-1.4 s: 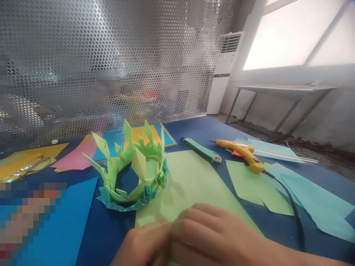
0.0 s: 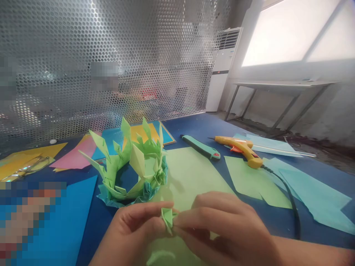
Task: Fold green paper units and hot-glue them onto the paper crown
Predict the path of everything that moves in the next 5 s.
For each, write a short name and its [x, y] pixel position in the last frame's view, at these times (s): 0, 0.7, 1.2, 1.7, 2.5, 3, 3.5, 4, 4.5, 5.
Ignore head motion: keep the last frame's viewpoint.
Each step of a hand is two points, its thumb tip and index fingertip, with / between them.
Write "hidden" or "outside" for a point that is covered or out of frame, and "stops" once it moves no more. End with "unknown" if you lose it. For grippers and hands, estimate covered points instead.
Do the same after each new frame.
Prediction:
small folded green paper unit: [168, 219] [171, 220] [171, 230] [174, 222] [170, 227] [172, 234] [177, 245] [171, 231] [168, 222] [167, 221]
yellow hot glue gun: [241, 147] [241, 147] [241, 147] [241, 147] [241, 147] [241, 147] [240, 146] [231, 122] [218, 124] [206, 163]
left hand: [172, 215]/[172, 206] [173, 212]/[176, 206] [181, 208]/[180, 216] [179, 215]/[177, 206] [174, 219]/[181, 213] [197, 238]/[187, 224] [200, 261]/[186, 216] [188, 240]/[178, 222] [187, 228]/[175, 210] [188, 228]/[176, 208]
right hand: [179, 221]/[177, 235] [183, 250]/[174, 246] [181, 231]/[183, 242] [175, 250]/[186, 250] outside/[190, 237] [217, 131]/[227, 143] [238, 146]/[241, 148] [225, 131]/[220, 133] [213, 137]/[220, 141] [209, 173]/[214, 167]

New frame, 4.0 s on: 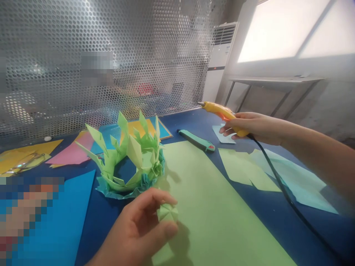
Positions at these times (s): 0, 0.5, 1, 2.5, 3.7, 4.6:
small folded green paper unit: [168, 213] [165, 205] [164, 203] [165, 206] stops
yellow hot glue gun: [225, 115] [212, 115] [201, 151] [214, 155] stops
left hand: [183, 217]/[175, 206] [182, 208]/[172, 196] [183, 207]/[172, 193] [184, 212]/[171, 196] stops
right hand: [220, 124]/[215, 126] [207, 128]/[214, 132] [204, 161]/[207, 156] [210, 154]/[205, 150] [212, 152]/[210, 153] [212, 153]/[208, 152]

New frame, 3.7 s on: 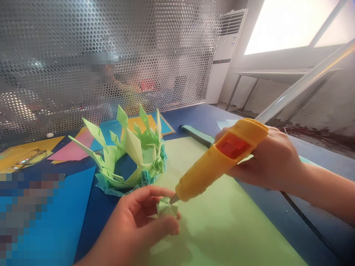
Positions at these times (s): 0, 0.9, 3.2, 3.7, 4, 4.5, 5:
yellow hot glue gun: [225, 155] [223, 154] hidden hidden [236, 99] [226, 132] [243, 128]
left hand: [188, 213]/[175, 195] [186, 215]/[173, 194] [196, 224]/[181, 190] [193, 227]/[178, 200] [183, 212]/[175, 194] [175, 207]/[174, 187] [173, 205]/[164, 202]

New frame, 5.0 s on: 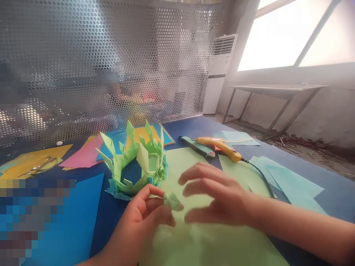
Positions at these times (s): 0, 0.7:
left hand: [174, 201]/[166, 203] [176, 212]/[163, 199]
right hand: [183, 209]/[186, 194] [183, 214]/[182, 219]

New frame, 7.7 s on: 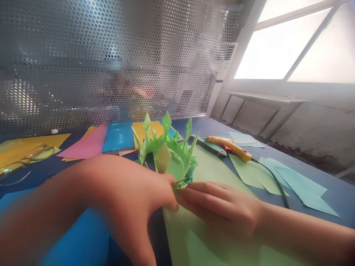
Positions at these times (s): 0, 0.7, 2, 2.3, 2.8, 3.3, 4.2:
left hand: [155, 257]/[168, 211] outside/[177, 213] outside/[181, 220] outside/[193, 208] outside/[180, 224] outside/[191, 210] outside/[184, 229]
right hand: [196, 205]/[182, 199] [197, 204]/[182, 198] [198, 203]/[184, 199] [201, 202]/[184, 194] stops

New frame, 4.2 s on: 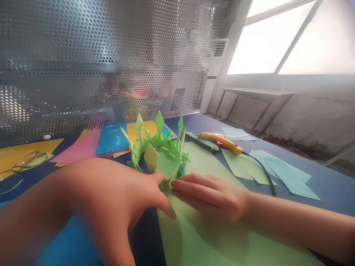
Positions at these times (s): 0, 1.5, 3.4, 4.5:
green and teal paper crown: [158, 155] [159, 155] [157, 161] [144, 160]
left hand: outside/[174, 222] outside/[173, 219] [139, 157]/[137, 138] [132, 147]/[138, 131]
right hand: [188, 197]/[173, 188] [188, 199]/[174, 190] [177, 180]/[173, 170] [182, 161]/[174, 142]

